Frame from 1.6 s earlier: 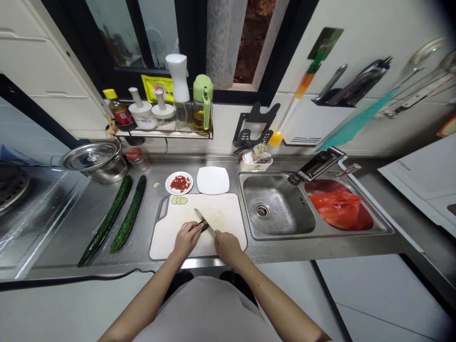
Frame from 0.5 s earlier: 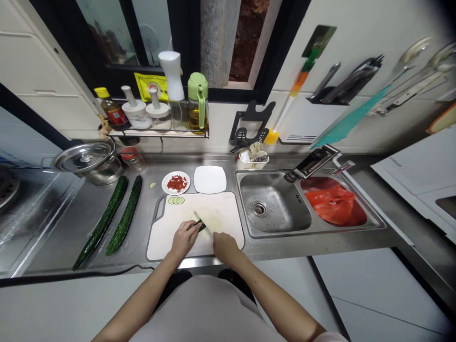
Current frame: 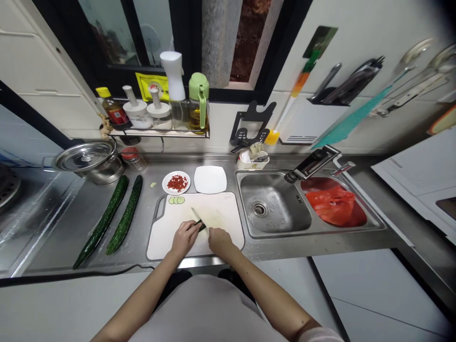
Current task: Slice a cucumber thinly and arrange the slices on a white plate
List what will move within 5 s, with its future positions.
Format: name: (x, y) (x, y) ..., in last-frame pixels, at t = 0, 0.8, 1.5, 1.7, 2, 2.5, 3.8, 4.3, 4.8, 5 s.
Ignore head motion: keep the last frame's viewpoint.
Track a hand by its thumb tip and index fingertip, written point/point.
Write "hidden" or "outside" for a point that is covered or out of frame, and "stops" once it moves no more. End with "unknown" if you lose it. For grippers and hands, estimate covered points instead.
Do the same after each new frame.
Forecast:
kitchen knife with black handle: (204, 224) (204, 225) (204, 225) (204, 224) (203, 224) (203, 224) (205, 227) (202, 222) (212, 224) (217, 225)
right hand: (213, 235)/(210, 235) (213, 236)/(210, 236) (212, 236)/(210, 235) (211, 235)/(209, 234) (211, 235)/(209, 235) (211, 235)/(209, 235) (214, 238)/(211, 237) (209, 232)/(207, 230) (220, 231)/(219, 233) (224, 232)/(223, 232)

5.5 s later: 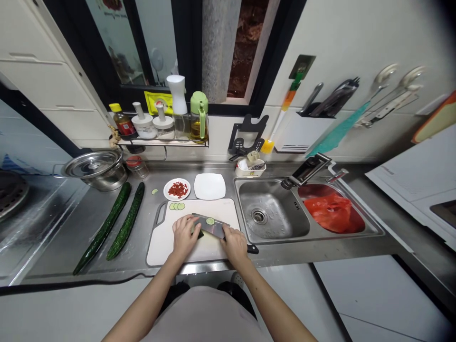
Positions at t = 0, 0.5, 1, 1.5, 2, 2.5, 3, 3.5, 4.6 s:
kitchen knife with black handle: (220, 230) (221, 232) (224, 227) (223, 227) (224, 226) (223, 227) (222, 226) (216, 227) (206, 230)
thin cucumber slice: (210, 221) (208, 224) (192, 211) (185, 206) stops
left hand: (199, 224)/(199, 218) (208, 224)/(209, 219) (190, 212)/(189, 211) (181, 206)/(181, 204) (183, 209)/(183, 207) (183, 209)/(184, 207) (191, 223)/(192, 219) (197, 238)/(198, 228) (197, 232)/(201, 228)
right hand: (222, 239)/(223, 226) (222, 241)/(222, 226) (230, 236)/(230, 224) (230, 236)/(230, 225) (232, 236)/(230, 225) (230, 236)/(229, 227) (230, 235)/(228, 228) (222, 236)/(222, 231) (214, 239)/(213, 240)

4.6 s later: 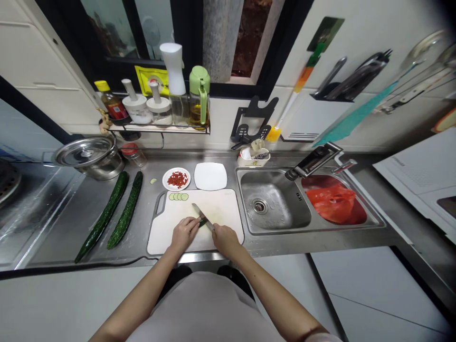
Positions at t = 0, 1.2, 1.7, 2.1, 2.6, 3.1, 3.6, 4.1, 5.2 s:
right hand: (215, 231)/(214, 231) (220, 240)/(217, 239) (216, 235)/(213, 233) (215, 234)/(212, 233) (212, 230)/(209, 230) (212, 232)/(210, 231) (212, 232)/(211, 232) (212, 231)/(210, 230) (209, 227)/(207, 226)

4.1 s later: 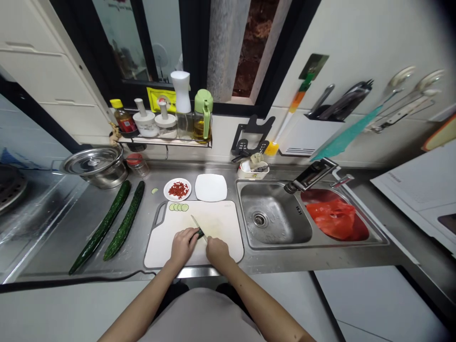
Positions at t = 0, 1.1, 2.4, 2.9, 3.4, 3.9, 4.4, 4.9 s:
kitchen knife with black handle: (202, 233) (202, 230) (212, 239) (218, 233) (222, 233) (228, 229) stops
thin cucumber slice: hidden hidden hidden (212, 225) (209, 224) (194, 211) (189, 207) (190, 206)
left hand: (198, 235)/(200, 230) (198, 234)/(200, 230) (197, 234)/(199, 228) (189, 227)/(190, 221) (208, 223)/(209, 219) (192, 211)/(193, 211) (186, 207)/(186, 205) (186, 209)/(185, 207)
right hand: (211, 244)/(209, 243) (208, 240)/(206, 238) (220, 249)/(218, 250) (226, 242)/(224, 233) (224, 239)/(223, 226) (235, 238)/(234, 225) stops

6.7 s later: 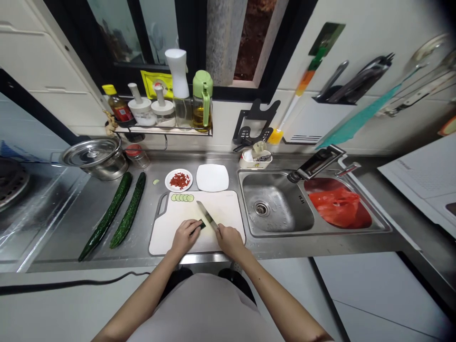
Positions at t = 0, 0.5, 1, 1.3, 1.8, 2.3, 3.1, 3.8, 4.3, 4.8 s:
right hand: (218, 230)/(219, 231) (216, 233)/(215, 234) (216, 233)/(215, 234) (216, 235)/(214, 234) (221, 242)/(218, 241) (218, 238)/(215, 237) (216, 236)/(213, 235) stops

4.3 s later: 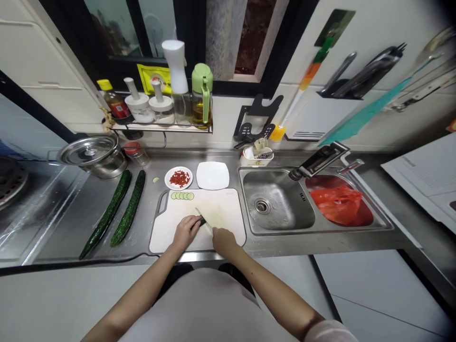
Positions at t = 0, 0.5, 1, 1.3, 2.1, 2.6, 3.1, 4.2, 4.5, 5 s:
kitchen knife with black handle: (207, 224) (206, 223) (206, 222) (206, 223) (205, 221) (210, 217) (213, 221) (222, 222) (228, 220) (229, 220)
thin cucumber slice: hidden hidden hidden hidden hidden hidden (205, 214) (202, 210) (196, 205) (194, 197)
left hand: (199, 222)/(202, 218) (199, 222)/(202, 218) (199, 222)/(202, 218) (199, 222)/(201, 218) (198, 222)/(201, 218) (198, 221)/(200, 217) (189, 215)/(190, 215) (202, 210)/(202, 210) (194, 204)/(194, 204) (191, 196)/(192, 193)
right hand: (217, 235)/(214, 235) (215, 234)/(212, 233) (214, 234)/(212, 233) (215, 235)/(212, 234) (213, 231)/(210, 230) (217, 227)/(216, 227) (222, 228)/(220, 225) (225, 231)/(226, 218) (234, 229)/(234, 219) (236, 229)/(235, 220)

